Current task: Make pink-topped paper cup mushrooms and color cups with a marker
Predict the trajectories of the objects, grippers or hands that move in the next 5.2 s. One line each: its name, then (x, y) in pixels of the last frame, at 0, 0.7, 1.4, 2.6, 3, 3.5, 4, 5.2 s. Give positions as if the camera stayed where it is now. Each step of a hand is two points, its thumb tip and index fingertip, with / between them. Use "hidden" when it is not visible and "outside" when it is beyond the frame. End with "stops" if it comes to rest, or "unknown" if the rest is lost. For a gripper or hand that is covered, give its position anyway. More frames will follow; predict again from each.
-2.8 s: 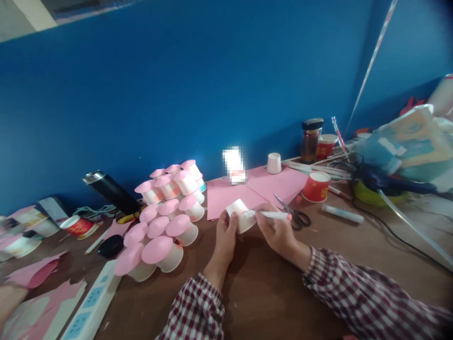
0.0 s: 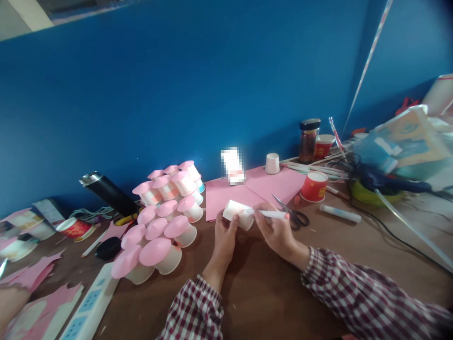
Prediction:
white marker with pink end: (271, 214) (273, 214) (271, 214) (271, 213) (271, 215) (266, 215) (263, 218) (257, 219)
left hand: (236, 215)/(232, 208) (236, 215)/(230, 208) (240, 216)/(231, 209) (241, 217)/(231, 208) (241, 217)/(231, 209) (232, 213)/(229, 208) (221, 210)/(230, 206) unknown
right hand: (256, 213)/(254, 212) (257, 213)/(254, 212) (257, 212)/(254, 211) (257, 211)/(255, 211) (256, 213)/(254, 214) (257, 211)/(253, 204) (254, 215)/(251, 208) (248, 218)/(245, 210)

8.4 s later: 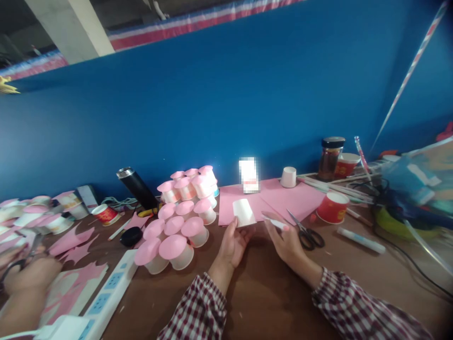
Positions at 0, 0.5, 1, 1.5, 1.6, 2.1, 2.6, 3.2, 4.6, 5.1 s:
white paper cup: (243, 212) (248, 218) (249, 222) (249, 222) (250, 225) (248, 225) (247, 225) (248, 225) (250, 227) (252, 228)
white marker with pink end: (277, 223) (285, 228) (279, 239) (278, 237) (279, 238) (281, 238) (279, 240) (278, 240) (277, 235) (281, 232)
left hand: (238, 217)/(245, 214) (247, 223)/(249, 215) (241, 218)/(248, 216) (241, 219)/(250, 218) (239, 218)/(251, 219) (237, 218)/(248, 220) (236, 217)/(247, 221) (236, 217)/(249, 222) (240, 222)/(249, 224) unknown
right hand: (269, 221)/(264, 214) (272, 224)/(270, 223) (266, 236)/(263, 233) (265, 235)/(262, 232) (265, 236)/(262, 233) (266, 236)/(263, 234) (265, 238)/(262, 235) (265, 238)/(262, 235) (266, 235)/(263, 234) (269, 232)/(266, 232)

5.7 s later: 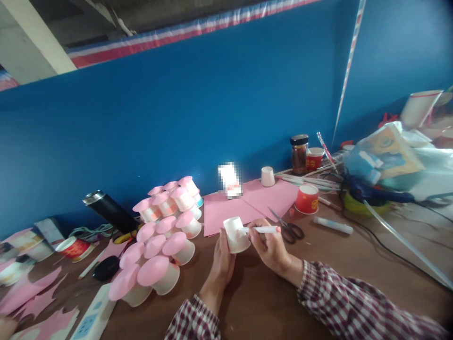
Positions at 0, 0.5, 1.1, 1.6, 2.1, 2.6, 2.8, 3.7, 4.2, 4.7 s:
white marker with pink end: (263, 230) (264, 228) (264, 226) (264, 228) (265, 227) (265, 225) (265, 226) (262, 238) (259, 245) (258, 244)
left hand: (229, 231)/(238, 230) (225, 228)/(238, 231) (224, 228)/(239, 232) (223, 228)/(238, 231) (226, 229)/(239, 232) (226, 229)/(241, 232) (225, 228)/(240, 230) (218, 226)/(233, 223) stops
right hand: (251, 230)/(249, 232) (253, 228)/(251, 230) (254, 226)/(252, 228) (253, 227)/(251, 229) (254, 227)/(251, 228) (254, 226)/(252, 229) (254, 226)/(252, 228) (250, 237)/(245, 233) (246, 242)/(242, 240) (245, 242)/(241, 239)

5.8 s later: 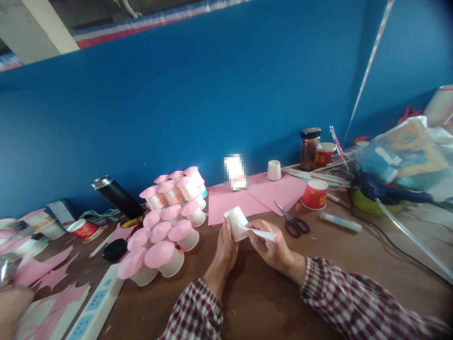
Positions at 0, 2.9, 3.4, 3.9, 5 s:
right hand: (251, 232)/(246, 230) (256, 224)/(254, 223) (256, 224)/(254, 224) (256, 225)/(253, 226) (254, 230)/(251, 228)

